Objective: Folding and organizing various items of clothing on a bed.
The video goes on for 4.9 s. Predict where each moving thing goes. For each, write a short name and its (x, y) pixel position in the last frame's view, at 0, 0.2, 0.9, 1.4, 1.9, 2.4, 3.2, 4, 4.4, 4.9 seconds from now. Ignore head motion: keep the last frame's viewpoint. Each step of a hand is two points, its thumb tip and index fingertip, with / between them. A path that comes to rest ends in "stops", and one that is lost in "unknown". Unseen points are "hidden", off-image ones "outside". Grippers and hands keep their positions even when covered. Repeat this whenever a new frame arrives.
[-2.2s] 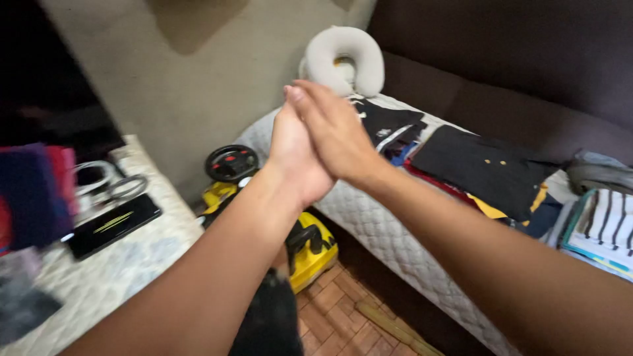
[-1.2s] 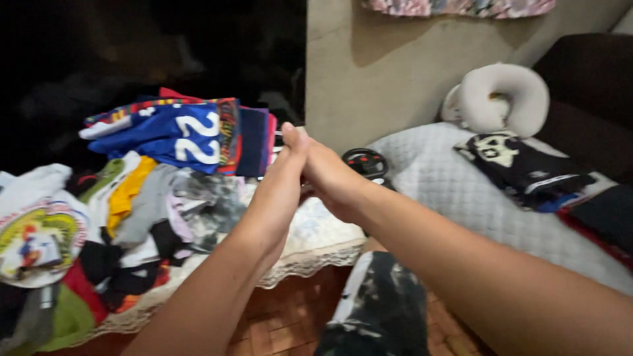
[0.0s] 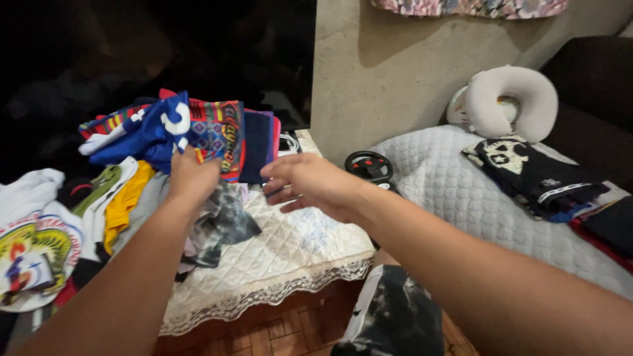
blue and white jersey: (153, 133) (179, 111) (400, 191) (402, 204) (368, 256) (406, 291) (409, 297) (430, 293) (425, 296) (410, 295)
left hand: (218, 162)/(200, 152) (242, 140)/(231, 127) (439, 110)/(428, 97) (373, 187)/(377, 187) (336, 261)/(340, 258) (362, 329)/(357, 312) (349, 334)/(346, 318) (432, 304)/(441, 286) (395, 322)/(413, 287) (354, 333)/(368, 292)
right hand: (266, 173)/(261, 177) (255, 160)/(255, 150) (441, 134)/(424, 110) (433, 234)/(423, 192) (425, 270)/(427, 253) outside/(473, 344) outside/(499, 352) (464, 319)/(452, 281) (477, 322)/(460, 279) (501, 355)/(481, 312)

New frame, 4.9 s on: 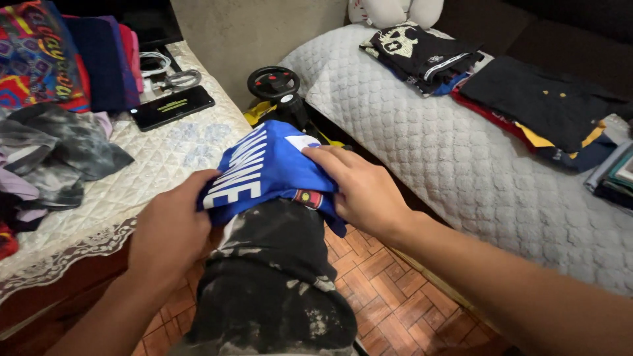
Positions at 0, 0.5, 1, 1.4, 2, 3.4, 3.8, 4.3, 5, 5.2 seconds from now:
blue and white jersey: (272, 170) (277, 173) (288, 179) (283, 172) (297, 183) (288, 169) (310, 180) (302, 173) (299, 172) (296, 169)
left hand: (203, 215)/(217, 174) (191, 207)/(189, 199) (284, 146)/(278, 130) (258, 142)/(262, 154) (288, 128)/(284, 124) (273, 133)/(278, 149) (302, 138)/(298, 138) (292, 135)/(296, 138) (270, 149)/(294, 161) (256, 168)/(282, 185)
right hand: (337, 188)/(308, 152) (344, 180)/(332, 166) (283, 132)/(277, 129) (297, 143)/(299, 133) (293, 115)/(293, 116) (320, 147)/(319, 150) (292, 114)/(287, 128) (311, 132)/(301, 140) (327, 137)/(305, 152) (340, 157)/(311, 174)

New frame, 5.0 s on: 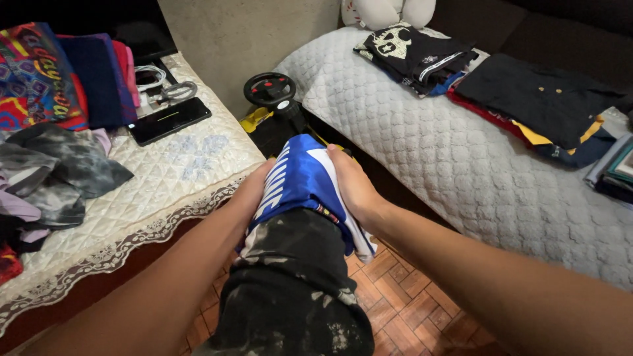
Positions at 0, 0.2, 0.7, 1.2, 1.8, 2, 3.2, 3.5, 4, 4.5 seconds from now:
blue and white jersey: (305, 183) (302, 180) (306, 184) (310, 185) (308, 184) (309, 184) (296, 199) (293, 200) (310, 195) (299, 193)
left hand: (275, 159)/(299, 170) (261, 179)/(288, 194) (279, 128)/(278, 116) (310, 144)/(297, 137) (284, 157)/(313, 172) (278, 175)/(301, 190) (214, 184)/(224, 199) (215, 199)/(229, 212) (304, 187)/(295, 166) (270, 170)/(281, 169)
right hand: (332, 147)/(310, 162) (345, 166)/(316, 183) (315, 124)/(327, 98) (321, 147)/(315, 142) (343, 150)/(322, 164) (354, 167)/(326, 189) (378, 176)/(374, 195) (368, 182)/(367, 202) (315, 169)/(321, 152) (310, 163)/(315, 149)

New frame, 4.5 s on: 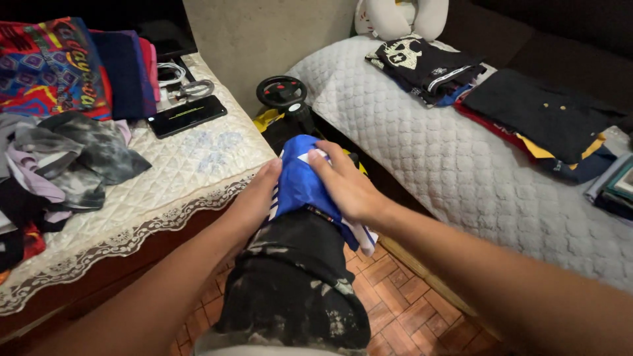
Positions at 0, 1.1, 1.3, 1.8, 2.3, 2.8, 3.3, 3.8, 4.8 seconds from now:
blue and white jersey: (302, 183) (308, 151) (307, 173) (316, 158) (382, 82) (398, 64) (450, 13) (441, 30) (432, 44)
left hand: (275, 160)/(285, 161) (228, 130)/(245, 146) (230, 153)/(243, 172) (230, 135)/(247, 156) (287, 107)/(294, 118) (279, 73)/(297, 86) (453, 124)/(456, 139) (370, 9)/(403, 5) (404, 4)/(418, 6)
right hand: (313, 153)/(318, 143) (380, 138)/(365, 144) (374, 160)/(363, 169) (400, 129)/(377, 138) (471, 2)/(429, 25) (510, 1)/(474, 21) outside outside (478, 38)/(465, 37)

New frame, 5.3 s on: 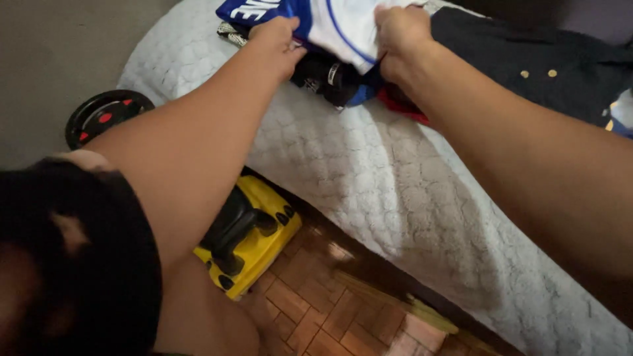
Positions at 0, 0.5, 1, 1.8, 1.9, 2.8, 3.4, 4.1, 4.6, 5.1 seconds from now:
blue and white jersey: (321, 22) (302, 34) (310, 38) stops
left hand: (291, 25)/(292, 26) (292, 67)/(298, 72) (110, 120)/(265, 103) unknown
right hand: (373, 13)/(367, 17) (345, 71)/(355, 62) (52, 239)/(137, 105) unknown

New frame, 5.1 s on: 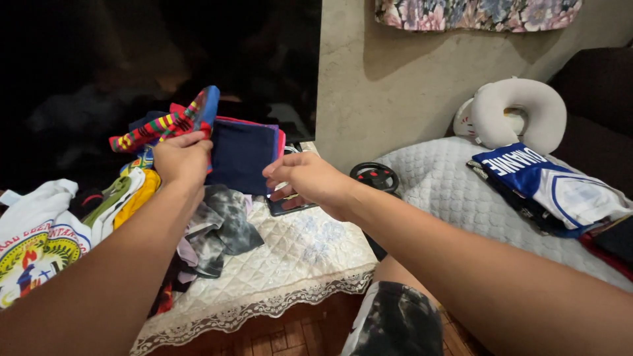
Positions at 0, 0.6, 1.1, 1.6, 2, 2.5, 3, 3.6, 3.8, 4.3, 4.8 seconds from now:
multicolored patterned shirt: (176, 124) (373, 107) (458, 184) (471, 313) (424, 348) (412, 333) outside (449, 336) (453, 331) stops
left hand: (208, 142)/(203, 131) (348, 30)/(349, 17) (374, 140)/(378, 140) (331, 275)/(349, 271) (294, 336)/(324, 330) (387, 283)/(385, 263) (479, 321)/(471, 302) (507, 279)/(511, 269) (473, 250)/(483, 236) (468, 237)/(473, 228) (459, 224)/(465, 227)
right hand: (269, 172)/(264, 181) (387, 123)/(331, 160) (474, 159)/(467, 162) (460, 289)/(444, 291) (466, 345)/(452, 355) (524, 353)/(499, 341) outside (527, 331)/(518, 308) (527, 331)/(524, 312) (548, 312)/(530, 316) (570, 308)/(541, 316)

